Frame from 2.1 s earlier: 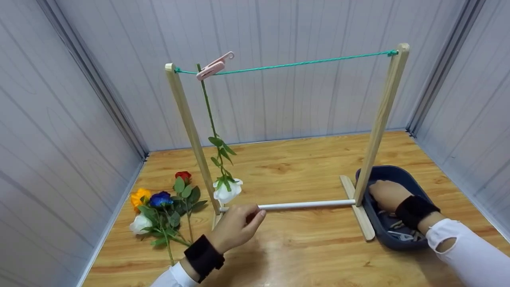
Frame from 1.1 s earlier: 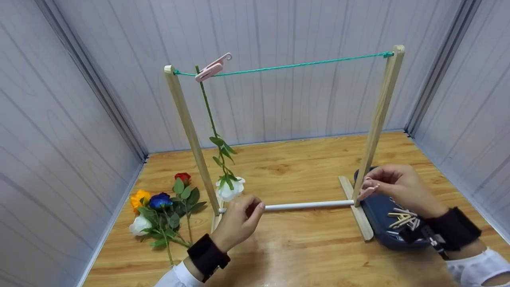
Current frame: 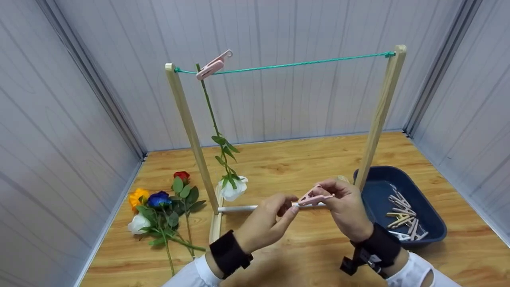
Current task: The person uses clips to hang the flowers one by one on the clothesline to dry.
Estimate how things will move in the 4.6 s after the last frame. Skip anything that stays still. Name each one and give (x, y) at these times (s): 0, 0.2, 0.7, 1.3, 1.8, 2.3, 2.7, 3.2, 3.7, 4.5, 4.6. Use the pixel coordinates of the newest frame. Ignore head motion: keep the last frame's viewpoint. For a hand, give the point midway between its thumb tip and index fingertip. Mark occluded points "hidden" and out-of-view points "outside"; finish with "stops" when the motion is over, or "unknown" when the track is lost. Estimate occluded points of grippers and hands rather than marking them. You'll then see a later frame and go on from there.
pink clothes clip: (313, 198) (309, 201) (307, 204) (303, 207) (301, 217) (300, 219) (303, 215) (308, 216) (309, 219) stops
left hand: (296, 203) (300, 205) (299, 207) (295, 209) (296, 216) (294, 220) (287, 215) (254, 227) (217, 221) (189, 220) (190, 220)
right hand: (310, 188) (306, 190) (303, 194) (305, 195) (299, 218) (300, 219) (306, 218) (312, 220) (313, 223) stops

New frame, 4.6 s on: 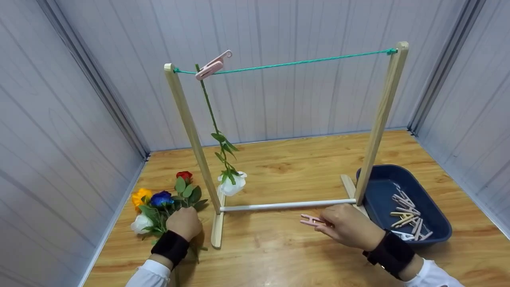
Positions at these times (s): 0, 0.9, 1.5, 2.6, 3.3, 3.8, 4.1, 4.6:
red rose: (188, 198) (198, 190) (192, 177) (180, 193) (202, 192) (204, 201) (214, 207) (234, 205)
pink clothes clip: (312, 221) (314, 221) (314, 221) (313, 222) (312, 214) (309, 201) (308, 191) (304, 170)
left hand: (192, 220) (193, 217) (193, 200) (195, 197) (195, 187) (203, 176) (212, 170) (234, 168)
right hand: (317, 225) (318, 225) (318, 225) (318, 226) (313, 217) (313, 205) (314, 194) (311, 174)

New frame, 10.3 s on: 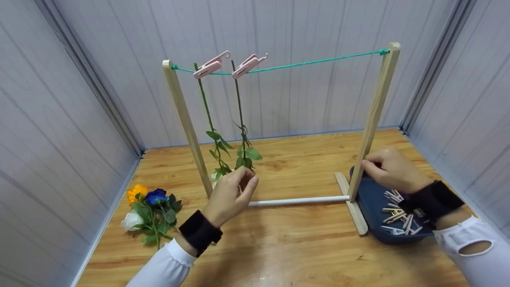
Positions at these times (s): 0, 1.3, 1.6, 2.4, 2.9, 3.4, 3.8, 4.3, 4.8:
pale yellow clothes clip: (394, 214) (394, 214) (385, 201) (353, 204) (323, 200) (304, 208) (301, 209) (301, 211) (297, 214)

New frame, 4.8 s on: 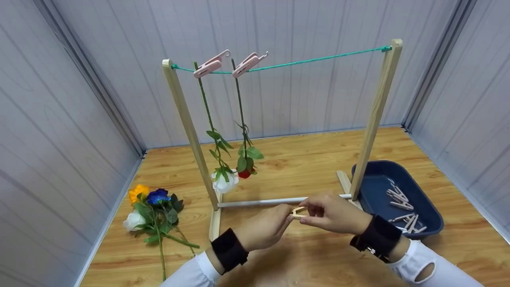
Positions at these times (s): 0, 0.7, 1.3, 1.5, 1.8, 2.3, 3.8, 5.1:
orange rose: (149, 211) (149, 211) (149, 211) (149, 211) (149, 211) (149, 211) (147, 210) (164, 202)
blue rose: (161, 206) (161, 206) (161, 206) (161, 206) (161, 206) (161, 206) (161, 206) (176, 196)
left hand: (292, 214) (290, 215) (272, 207) (259, 209) (232, 209) (183, 216) (166, 229) (174, 203)
right hand: (297, 215) (299, 214) (304, 212) (305, 211) (307, 212) (309, 216) (310, 219) (309, 221)

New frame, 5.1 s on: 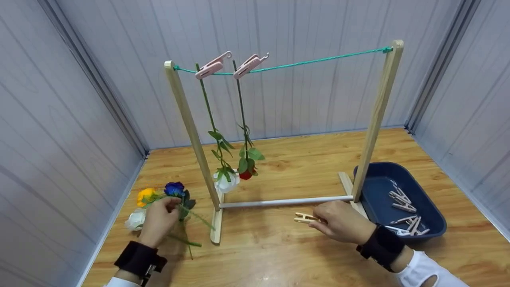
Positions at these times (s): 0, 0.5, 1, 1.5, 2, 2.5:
pale yellow clothes clip: (306, 218) (306, 217) (306, 217) (307, 207) (305, 182) hidden
orange rose: (166, 203) (159, 198) (181, 196) (198, 205) (230, 200) hidden
blue rose: (178, 196) (178, 192) (188, 200) (175, 197) stops
left hand: (176, 203) (180, 192) (185, 173) (208, 172) (231, 167) unknown
right hand: (310, 222) (310, 221) (311, 221) (313, 211) (311, 186) unknown

